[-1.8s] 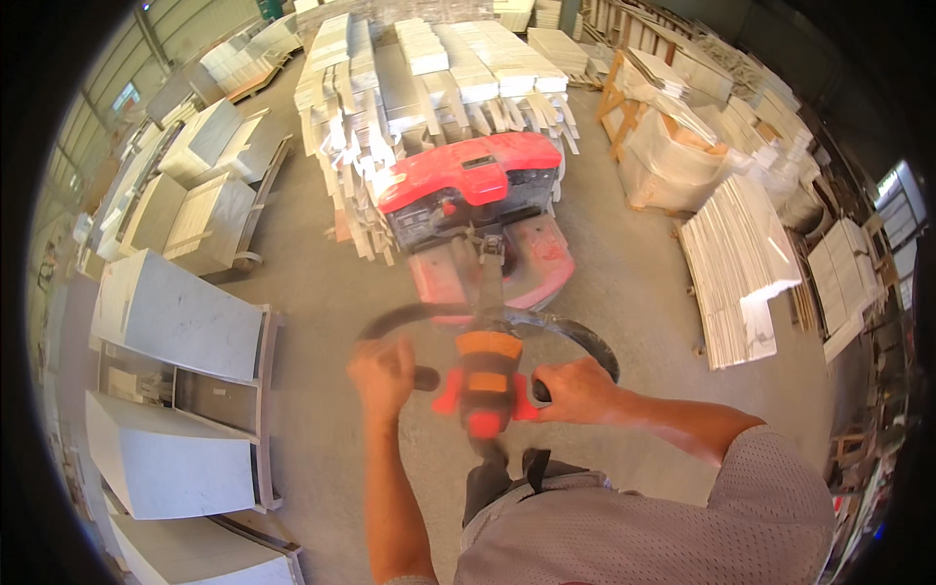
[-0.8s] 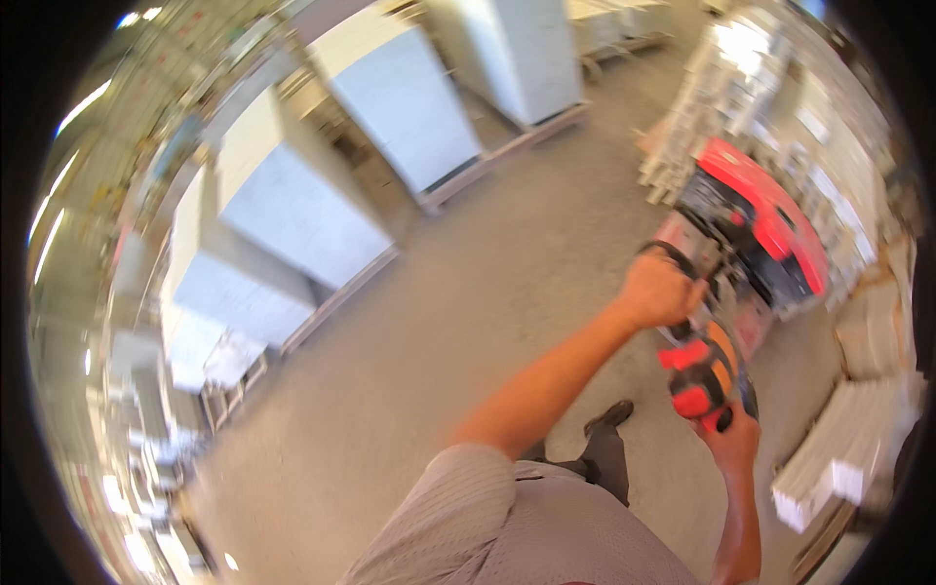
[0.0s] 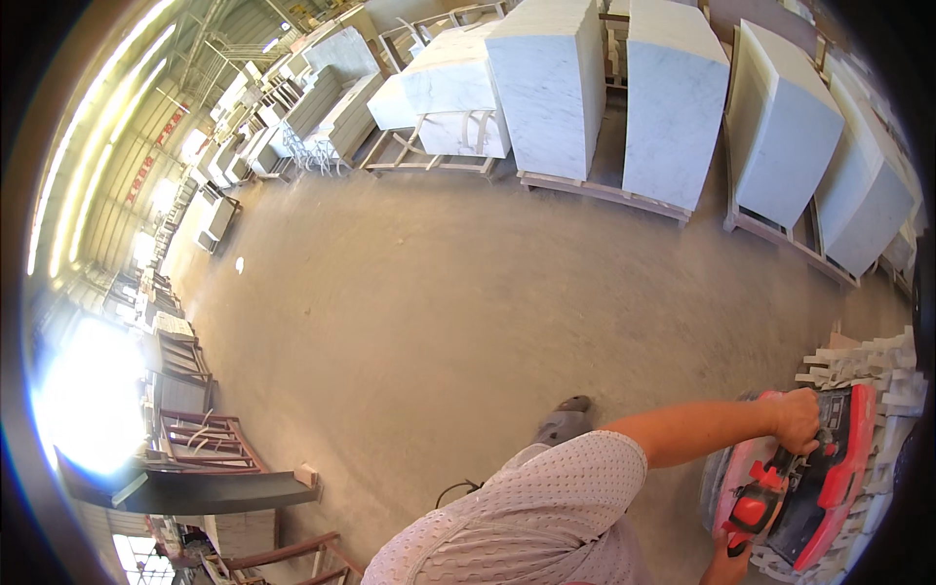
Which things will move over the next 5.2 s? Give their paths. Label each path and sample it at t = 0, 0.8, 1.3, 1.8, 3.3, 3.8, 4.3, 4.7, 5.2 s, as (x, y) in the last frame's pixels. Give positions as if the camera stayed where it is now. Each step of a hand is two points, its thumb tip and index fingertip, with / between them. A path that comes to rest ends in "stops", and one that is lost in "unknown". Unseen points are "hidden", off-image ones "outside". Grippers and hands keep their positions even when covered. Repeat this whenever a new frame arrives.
red electric pallet jack: (797, 475) (736, 408) (772, 393) (772, 396) (725, 398) (691, 454) (651, 447) (582, 431) (544, 427)
pallet of white stone strips: (880, 424) (857, 393) (896, 399) (896, 407) (850, 372) (798, 431) (760, 381) (702, 369) (637, 352)
left hand: (808, 447)/(796, 433) (680, 364)/(672, 353) (658, 246)/(633, 250) (676, 262)/(653, 262) (685, 408)/(665, 397) (691, 421)/(673, 410) (659, 429)/(647, 417) (611, 409)/(602, 395) (563, 367)/(557, 358)
right hand: (720, 531)/(757, 527) (578, 457)/(608, 472) (572, 362)/(598, 387) (594, 384)/(621, 401) (592, 499)/(618, 512) (601, 520)/(628, 527) (565, 514)/(616, 518) (486, 469)/(537, 470) (477, 454)/(517, 452)

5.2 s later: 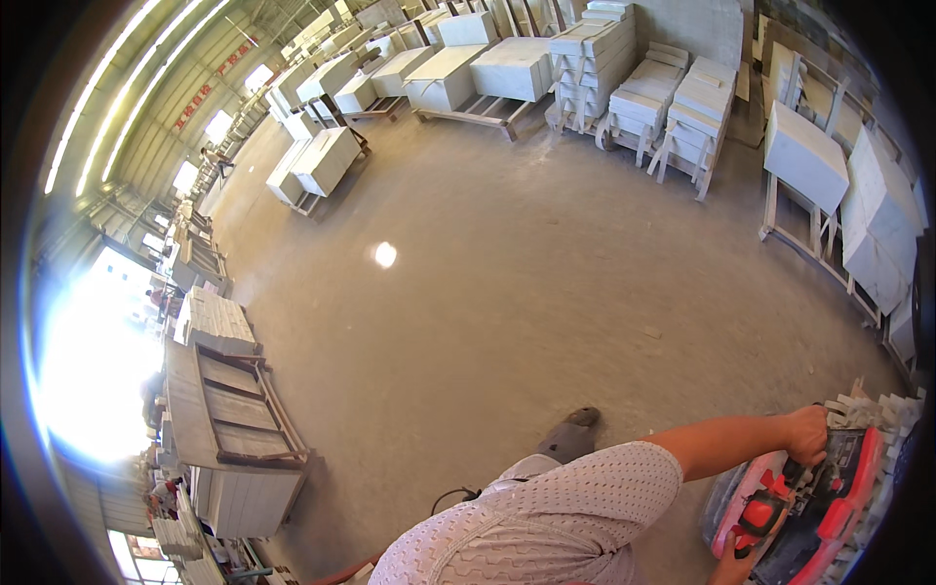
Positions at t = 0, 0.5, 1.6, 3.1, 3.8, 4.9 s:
red electric pallet jack: (797, 509) (779, 484) (769, 417) (770, 438) (721, 347) (635, 360)
pallet of white stone strips: (883, 461) (869, 475) hidden hidden (856, 403) (784, 346)
left hand: (816, 457)/(805, 446) (786, 457)/(773, 446) (696, 248)/(678, 251) (741, 240)/(723, 237) (669, 277)/(653, 275) (593, 373)/(577, 360)
right hand: (729, 535)/(763, 530) (687, 534)/(707, 543) (602, 354)/(628, 381) (651, 341)/(677, 361) (539, 381)/(569, 415) (472, 458)/(498, 476)

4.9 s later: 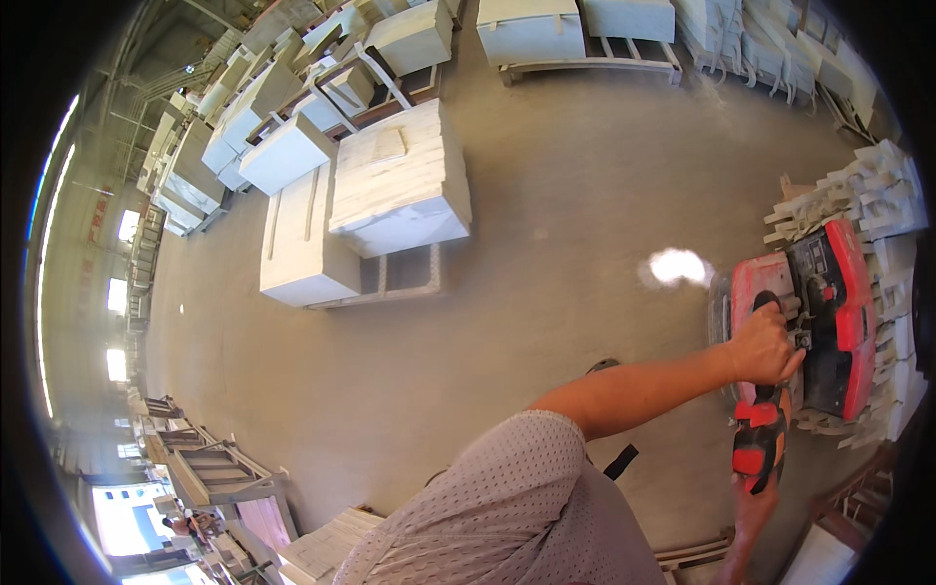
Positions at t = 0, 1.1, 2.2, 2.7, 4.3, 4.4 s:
red electric pallet jack: (797, 325) (727, 338) (676, 293) (676, 284) (618, 322) (617, 328)
pallet of white stone strips: (877, 263) (873, 289) (859, 237) (853, 236) (821, 252) (821, 252)
left hand: (793, 358)/(770, 357) (668, 420)/(647, 413) (515, 280)/(503, 284) (505, 238)/(492, 246) (467, 340)/(452, 340) (463, 347)/(448, 347)
right hand: (737, 476)/(758, 466) (600, 526)/(633, 525) (492, 418)/(518, 429) (471, 378)/(505, 391) (471, 452)/(494, 455) (469, 457)/(492, 461)

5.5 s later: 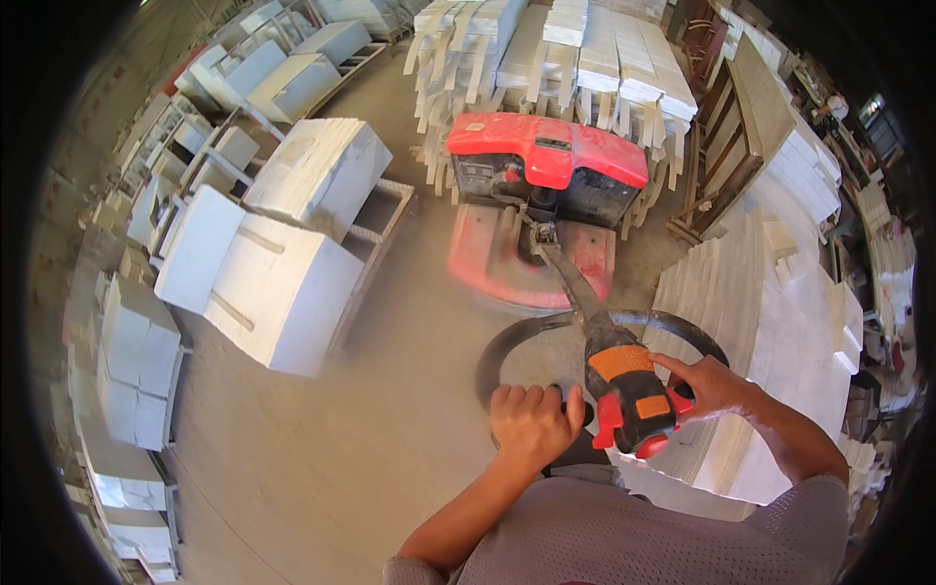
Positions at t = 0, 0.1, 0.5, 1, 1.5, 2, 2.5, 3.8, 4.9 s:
red electric pallet jack: (541, 212) (540, 218) (542, 227) (546, 237) (564, 278) (587, 300) (580, 325) (458, 435) (481, 509)
left hand: (574, 389)/(552, 414) (578, 382)/(557, 410) (584, 379)/(563, 403) (591, 383)/(568, 405) (628, 363)/(600, 386) (622, 332)/(598, 352) (609, 293)/(588, 309) (472, 502)/(462, 499) (489, 524)/(473, 518)
right hand: (672, 426)/(653, 355) (679, 421)/(656, 350) (680, 418)/(658, 346) (680, 415)/(665, 346) (700, 402)/(685, 340) (683, 399)/(671, 342) (602, 398)/(586, 330) (530, 564)/(564, 516) (453, 578)/(490, 544)

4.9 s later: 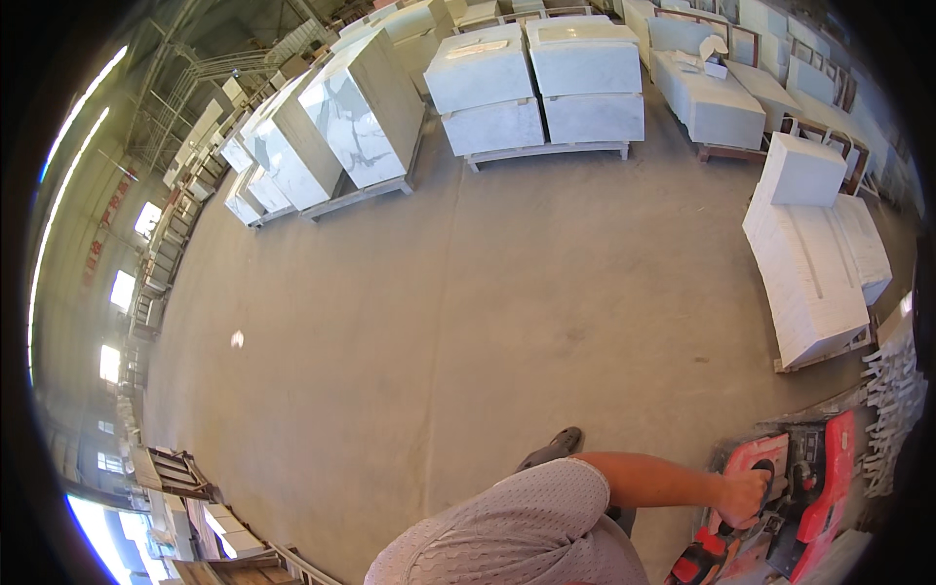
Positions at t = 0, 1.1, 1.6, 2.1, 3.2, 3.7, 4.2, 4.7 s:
red electric pallet jack: (782, 505) (764, 471) (763, 426) (759, 424) (738, 401) (689, 414) (634, 388) (551, 366)
left hand: (750, 522)/(740, 509) (758, 451)/(750, 446) (669, 372)/(653, 360) (643, 312)/(622, 302) (631, 206)/(626, 198) (601, 227)/(593, 217) (516, 196)/(510, 195) (423, 218)/(413, 221)
right hand: (688, 542)/(740, 536) (662, 506)/(716, 489) (586, 457)/(653, 468) (566, 411)/(634, 420) (578, 300)/(630, 317) (542, 293)/(599, 313) (431, 280)/(492, 292) (360, 308)/(414, 316)

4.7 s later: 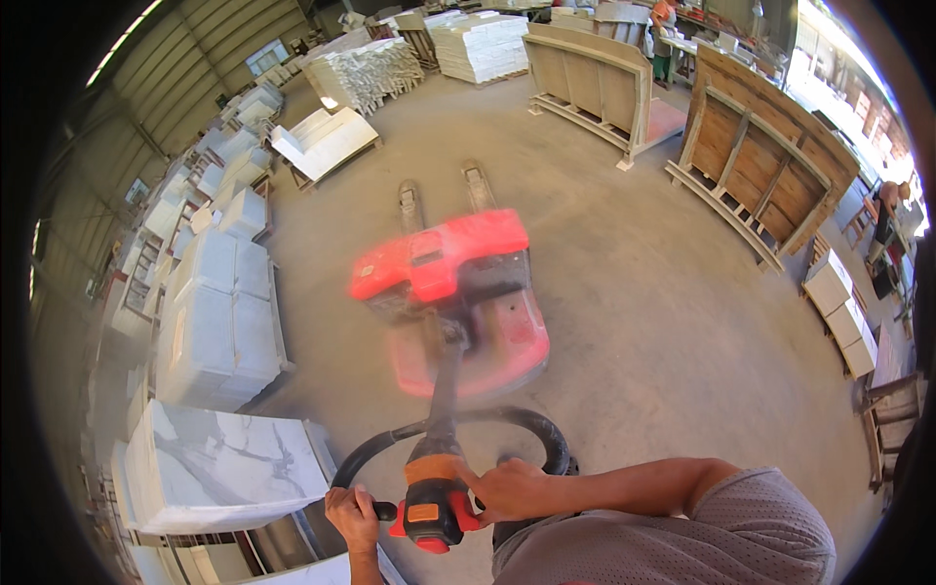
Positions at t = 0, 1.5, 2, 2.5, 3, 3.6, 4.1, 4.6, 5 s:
red electric pallet jack: (450, 304) (466, 349) (462, 358) (481, 375) (487, 344) (507, 324) (536, 282) (561, 240) (557, 228)
left hand: (359, 486)/(368, 504) (313, 465)/(320, 479) (263, 511)/(281, 522) (263, 482)/(285, 509) (256, 419)/(273, 450) (271, 376)/(284, 408) (366, 313)/(364, 342) (519, 354)/(493, 347) (583, 375)/(550, 362)
right hand: (483, 528)/(465, 461) (383, 529)/(393, 528) (346, 571)/(371, 573) (349, 577)/outside (322, 525)/(352, 550) (325, 495)/(339, 518) (427, 406)/(433, 445) (615, 365)/(635, 379) (673, 332)/(692, 339)

